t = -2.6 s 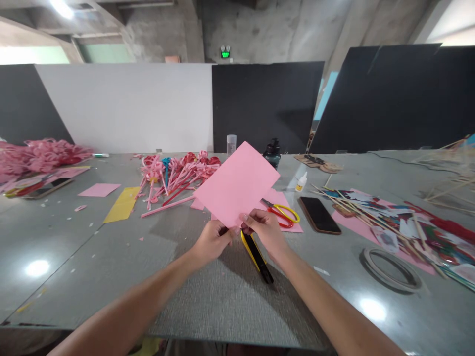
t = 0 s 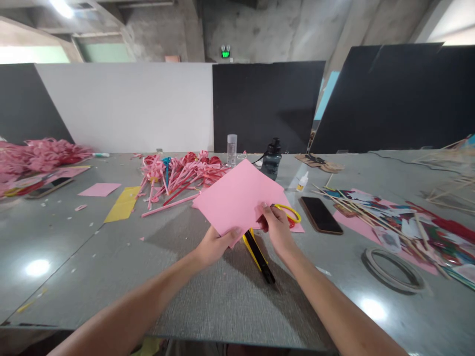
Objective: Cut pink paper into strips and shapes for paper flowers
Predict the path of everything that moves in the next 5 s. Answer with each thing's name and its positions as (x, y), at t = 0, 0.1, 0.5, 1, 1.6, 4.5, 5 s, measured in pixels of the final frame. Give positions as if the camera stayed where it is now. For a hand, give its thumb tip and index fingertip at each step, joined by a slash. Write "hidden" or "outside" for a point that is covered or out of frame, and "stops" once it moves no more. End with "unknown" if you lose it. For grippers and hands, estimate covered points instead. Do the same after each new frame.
folded pink paper sheet: (238, 199) (238, 199) (239, 200) (240, 202) (243, 204) (287, 180) (299, 182)
left hand: (241, 227)/(234, 240) (241, 227)/(233, 240) (242, 228)/(235, 235) (243, 230)/(240, 227) (243, 233)/(241, 220) unknown
right hand: (264, 200)/(260, 221) (267, 199)/(261, 220) (272, 196)/(266, 215) (273, 195)/(273, 208) (282, 195)/(280, 204) (276, 195)/(279, 212) (279, 195)/(283, 211)

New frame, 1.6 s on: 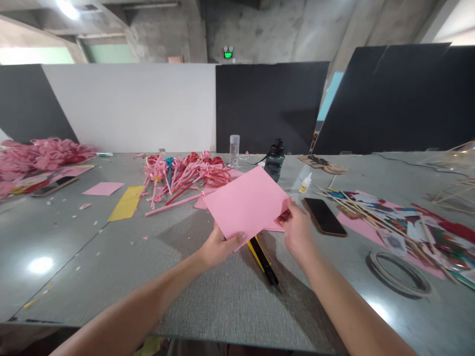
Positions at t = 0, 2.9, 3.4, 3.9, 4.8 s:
folded pink paper sheet: (246, 205) (291, 181) (304, 183) (261, 192) (258, 199)
right hand: (286, 196)/(284, 205) (280, 197)/(283, 214) (283, 197)/(287, 212) (264, 205)/(267, 226) (280, 199)/(274, 202)

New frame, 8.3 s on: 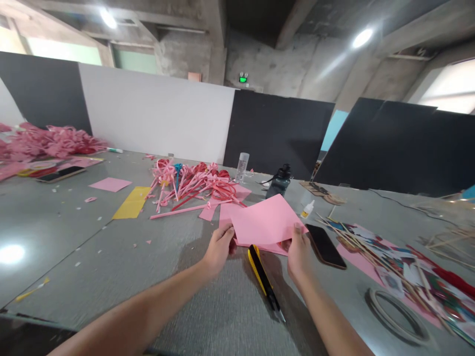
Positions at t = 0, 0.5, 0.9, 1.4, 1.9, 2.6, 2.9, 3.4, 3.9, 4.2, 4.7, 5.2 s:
folded pink paper sheet: (267, 222) (265, 223) (263, 223) (260, 220) (238, 218) (263, 231) (257, 233) (248, 223) (243, 218) (237, 212) (229, 210) (234, 217)
red and yellow scissors: (304, 244) (304, 244) (304, 244) (304, 244) (304, 244) (304, 244) (304, 244) (304, 244) (304, 244) (288, 238) (285, 236) (281, 235)
left hand: (238, 225)/(238, 237) (236, 223)/(237, 237) (238, 225)/(237, 238) (236, 224)/(237, 235) (235, 224)/(228, 239) (254, 247)/(255, 242) (241, 229)/(240, 231) (240, 233)/(236, 225) (233, 228)/(231, 225) (223, 215)/(221, 214) (218, 211)/(216, 211) (223, 216)/(223, 214)
right hand: (296, 221)/(288, 230) (293, 222)/(286, 229) (294, 223)/(286, 228) (292, 222)/(285, 237) (271, 230)/(274, 222) (280, 225)/(281, 217) (276, 234)/(281, 219) (284, 230)/(293, 219) (293, 226)/(292, 222) (291, 243)/(290, 238) (295, 242)/(289, 234) (287, 243)/(291, 238)

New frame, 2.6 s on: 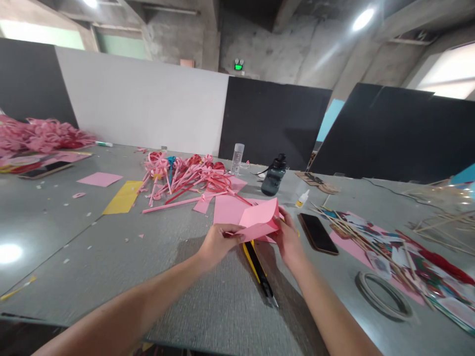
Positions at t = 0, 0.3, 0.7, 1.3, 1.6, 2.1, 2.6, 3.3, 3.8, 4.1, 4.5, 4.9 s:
folded pink paper sheet: (258, 221) (252, 223) (243, 213) (237, 209) (231, 203) (224, 201) (228, 208) (232, 220) (223, 226) (222, 221) (211, 203) (207, 206)
red and yellow scissors: (281, 226) (281, 226) (281, 226) (281, 226) (283, 228) (281, 227) (278, 225) (281, 219) (300, 205) (305, 210) (281, 223) (272, 229)
left hand: (247, 237)/(249, 232) (235, 220)/(234, 221) (234, 223)/(230, 216) (227, 219)/(225, 216) (217, 206)/(215, 206) (212, 202)/(210, 203) (217, 207)/(217, 205) (210, 216)/(213, 212) (206, 215)/(205, 214) (206, 212)/(204, 214) (195, 202)/(195, 200) (191, 205)/(186, 198)
right hand: (274, 214)/(275, 207) (270, 224)/(275, 208) (278, 219)/(287, 208) (288, 215)/(287, 211) (286, 232)/(285, 226) (289, 231)/(284, 223) (282, 232)/(286, 227) (282, 227)/(285, 224) (291, 212)/(293, 212) (287, 215)/(295, 210) (277, 225)/(275, 220) (274, 232)/(268, 229)

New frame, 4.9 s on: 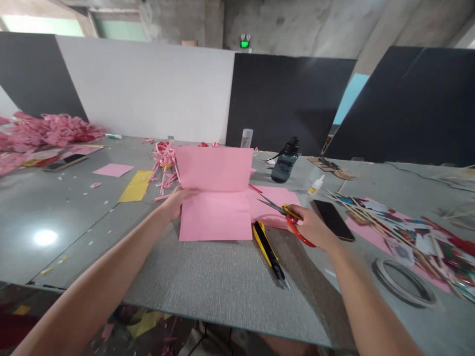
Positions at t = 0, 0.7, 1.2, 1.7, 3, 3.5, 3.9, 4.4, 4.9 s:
folded pink paper sheet: (216, 194) (217, 218) (227, 210) (226, 218) (225, 214) (225, 213) (224, 212) (225, 211) (228, 207)
red and yellow scissors: (287, 214) (282, 220) (279, 224) stops
left hand: (200, 193)/(196, 186) (204, 197)/(205, 197) (210, 198)/(210, 199) (212, 202)/(215, 201) (213, 201)/(214, 200) (213, 201)/(214, 199) (212, 201)/(213, 199) (212, 201)/(213, 199) (211, 194)/(212, 198)
right hand: (286, 218)/(280, 216) (286, 224)/(285, 229) (280, 229)/(273, 225) (279, 230)/(276, 230) (279, 232)/(278, 233) (279, 231)/(288, 235) (281, 231)/(282, 233) (278, 230)/(282, 234) (272, 231)/(277, 229)

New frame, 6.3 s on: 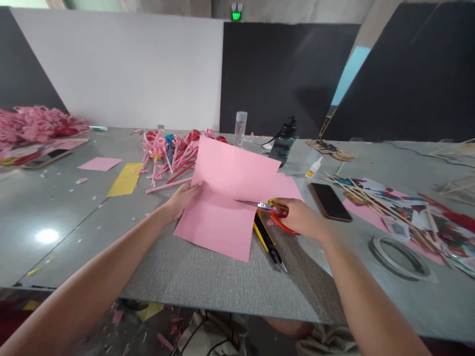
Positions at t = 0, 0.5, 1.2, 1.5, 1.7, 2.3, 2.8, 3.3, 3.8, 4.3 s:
folded pink paper sheet: (223, 198) (225, 195) (226, 195) (226, 197) (227, 198) (228, 195) (229, 196) (230, 195) (232, 194) (239, 196)
yellow and black utility knife: (266, 238) (266, 238) (266, 238) (266, 238) (266, 238) (266, 238) (266, 238) (266, 238) (266, 238) (278, 241)
left hand: (204, 183)/(207, 187) (206, 184)/(207, 189) (205, 183)/(207, 188) (206, 184)/(209, 190) (207, 185)/(209, 190) (208, 184)/(210, 192) (207, 185)/(210, 191) (208, 185)/(210, 192) (209, 185)/(210, 192) (214, 188)/(213, 198)
right hand: (269, 218)/(271, 216) (268, 216)/(270, 213) (268, 219)/(272, 217) (269, 218)/(273, 215) (271, 218)/(273, 215) (274, 215)/(274, 211) (281, 212)/(274, 206) (275, 215)/(277, 215) (273, 214)/(280, 215) (272, 211)/(280, 216)

